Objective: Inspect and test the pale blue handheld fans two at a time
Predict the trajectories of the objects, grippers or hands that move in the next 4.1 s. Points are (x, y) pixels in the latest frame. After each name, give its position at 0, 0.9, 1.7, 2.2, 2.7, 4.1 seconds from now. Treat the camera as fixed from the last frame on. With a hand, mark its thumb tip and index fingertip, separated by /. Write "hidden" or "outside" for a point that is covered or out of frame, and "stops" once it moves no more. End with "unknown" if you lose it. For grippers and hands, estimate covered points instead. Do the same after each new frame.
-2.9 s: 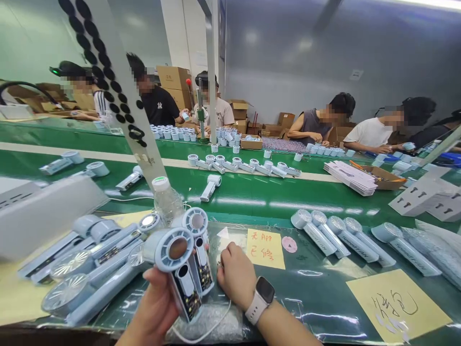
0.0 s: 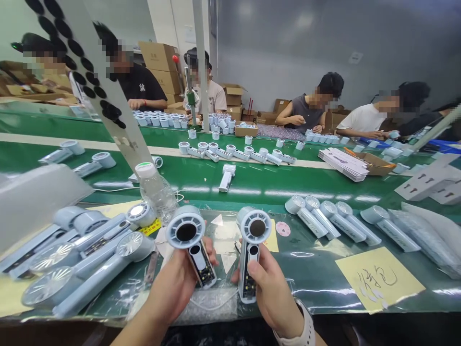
pale blue handheld fan: (194, 247) (200, 261) (198, 259) (196, 259) (207, 268) (218, 260)
pale blue handheld fan: (251, 252) (248, 261) (245, 261) (250, 262) (247, 269) (255, 264)
left hand: (187, 234)/(208, 238) (211, 277)/(217, 248) (205, 263)/(212, 245) (205, 264)/(211, 248) (200, 252)/(212, 248) (216, 258)/(221, 241)
right hand: (249, 261)/(239, 250) (244, 273)/(236, 255) (244, 265)/(234, 254) (247, 263)/(236, 263) (262, 248)/(240, 258) (268, 246)/(257, 240)

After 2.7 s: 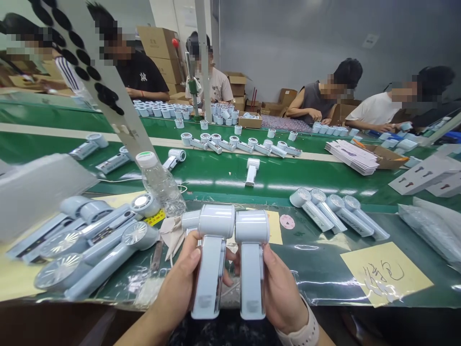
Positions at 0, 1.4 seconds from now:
pale blue handheld fan: (211, 259) (222, 251)
left hand: (204, 244)/(216, 239) (220, 250)/(224, 233)
right hand: (267, 240)/(244, 250) (273, 239)/(262, 233)

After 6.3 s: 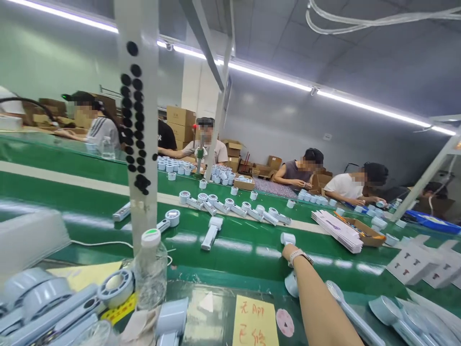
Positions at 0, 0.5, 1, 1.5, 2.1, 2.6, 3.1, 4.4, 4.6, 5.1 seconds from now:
pale blue handheld fan: (288, 241) (225, 231) (233, 274) (208, 319) (221, 332) outside outside (235, 339) (241, 341) (244, 345)
pale blue handheld fan: (212, 233) (212, 232) (217, 288) (180, 333) outside outside outside outside outside outside
right hand: (271, 241)/(274, 235) (208, 247)/(214, 240) (226, 321)/(227, 302) outside outside outside outside outside outside outside

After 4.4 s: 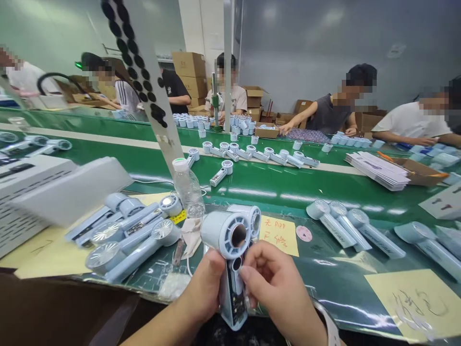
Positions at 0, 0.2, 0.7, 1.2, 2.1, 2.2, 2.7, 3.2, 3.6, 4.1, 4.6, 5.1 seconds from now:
pale blue handheld fan: (249, 223) (254, 225) (257, 228) (264, 240) hidden hidden (73, 288) (73, 296) (93, 290) (137, 260) (166, 253) (177, 251)
pale blue handheld fan: (231, 264) (236, 270) (238, 271) (232, 277) hidden hidden (14, 338) outside (53, 330) (107, 295) (133, 296) (145, 294)
small metal tool: (179, 252) (179, 252) (179, 252) (179, 252) (179, 252) (179, 252) (179, 252) (176, 260) (173, 267) (159, 276) (158, 286) (169, 282)
left hand: (215, 254)/(250, 277) (231, 257)/(258, 278) (235, 263)/(258, 300) (207, 245)/(245, 285) unknown
right hand: (239, 266)/(248, 275) (235, 268)/(250, 278) (237, 271)/(250, 279) (236, 297)/(255, 281) (238, 263)/(233, 257) (220, 261)/(211, 262) (184, 257)/(181, 264) (179, 261)/(190, 251) (174, 272)/(178, 262) (170, 275)/(165, 291) (173, 284)/(165, 301) (178, 283)/(173, 308)

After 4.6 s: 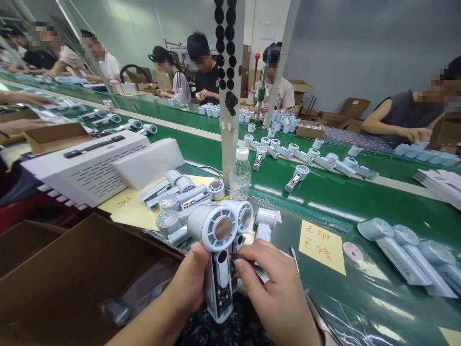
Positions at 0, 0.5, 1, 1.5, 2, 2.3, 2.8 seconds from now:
pale blue handheld fan: (241, 229) (249, 230) (242, 241) (251, 231) (255, 228) (260, 232) (244, 239)
pale blue handheld fan: (218, 258) (225, 259) (220, 256) (228, 257) (231, 257) (233, 261) (224, 254)
small metal tool: (237, 256) (244, 255) (280, 238) (247, 254) (250, 261) hidden hidden
left hand: (202, 245)/(234, 251) (210, 248)/(241, 252) (204, 238)/(230, 258) (213, 241)/(241, 251) (224, 249)/(246, 249) (221, 249)/(251, 251) (210, 236)/(235, 254)
right hand: (240, 257)/(234, 270) (244, 258)/(240, 279) (270, 245)/(265, 258) (247, 255)/(244, 273) (245, 262)/(247, 282) (250, 283)/(237, 289) (283, 212)/(281, 206)

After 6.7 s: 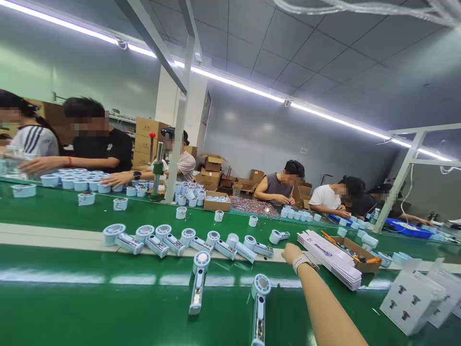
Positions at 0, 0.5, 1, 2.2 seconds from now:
pale blue handheld fan: (259, 308) (232, 320) hidden hidden
right hand: (278, 255)/(280, 252) outside unknown

